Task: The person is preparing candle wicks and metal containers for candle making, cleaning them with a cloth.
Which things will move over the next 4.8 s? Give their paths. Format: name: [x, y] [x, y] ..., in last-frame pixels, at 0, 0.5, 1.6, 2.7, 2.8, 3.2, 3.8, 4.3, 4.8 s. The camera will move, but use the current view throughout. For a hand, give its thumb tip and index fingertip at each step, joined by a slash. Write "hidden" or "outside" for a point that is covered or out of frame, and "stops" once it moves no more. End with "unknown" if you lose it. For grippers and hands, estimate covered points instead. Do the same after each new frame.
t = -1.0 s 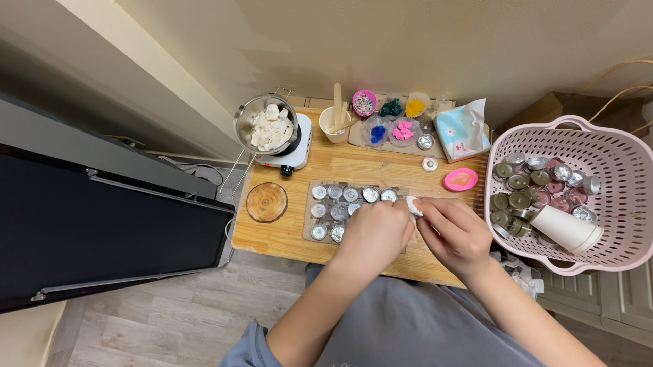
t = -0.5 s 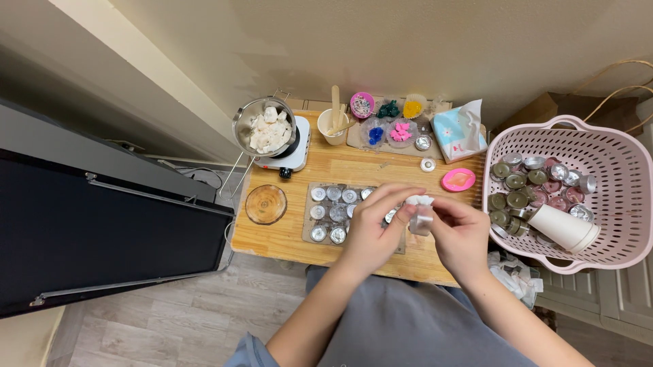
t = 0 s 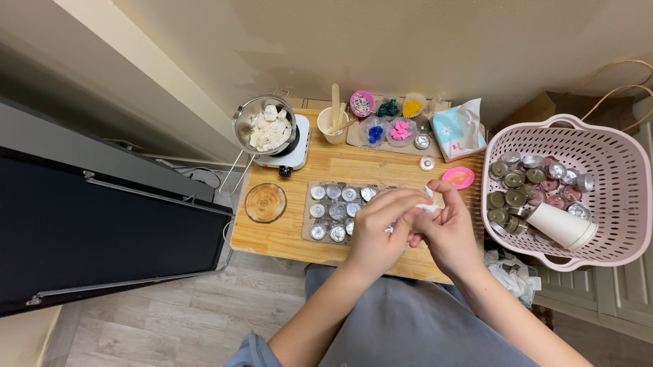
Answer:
crumpled white tissue: [428, 204] [420, 209] [425, 205] hidden hidden [397, 213] [412, 205] [403, 200] [381, 200]
small silver tealight cup: hidden hidden hidden [402, 208] [403, 205] [407, 207] [407, 220] [413, 210] [397, 211]
left hand: [414, 204]/[421, 196] [422, 225]/[423, 210] [410, 223]/[418, 205] [396, 216]/[393, 207] [395, 210]/[393, 199] [398, 201]/[401, 190] [398, 203]/[402, 189] [401, 202]/[395, 186] [384, 201]/[381, 183]
right hand: [416, 215]/[426, 187] [422, 208]/[417, 204] [417, 205]/[419, 225] [405, 216]/[417, 227] [407, 214]/[422, 226] [399, 228]/[414, 189] [415, 218]/[404, 224] [409, 218]/[401, 214] [393, 212]/[403, 218]

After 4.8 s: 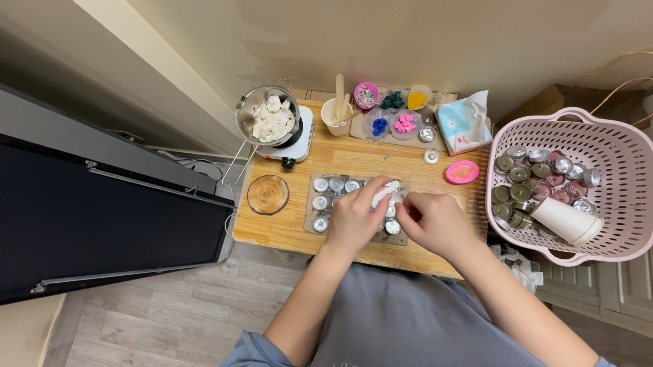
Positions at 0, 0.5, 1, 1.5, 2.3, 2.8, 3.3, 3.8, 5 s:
crumpled white tissue: [386, 195] [322, 196] [340, 207] [424, 243] hidden hidden hidden hidden hidden
left hand: [389, 195]/[385, 177] [312, 187]/[318, 181] [324, 208]/[341, 194] [424, 239]/[423, 218] [458, 236]/[454, 216] [468, 240]/[468, 224] [467, 238]/[467, 223] [452, 240]/[455, 227] [462, 258]/[466, 245]
right hand: [397, 207]/[408, 213] [389, 206]/[396, 210] [384, 209]/[394, 212] [434, 250]/[433, 240] [510, 269]/[513, 269] [488, 250]/[493, 244] [495, 257]/[497, 257] [489, 247]/[500, 241] [476, 262]/[483, 252]

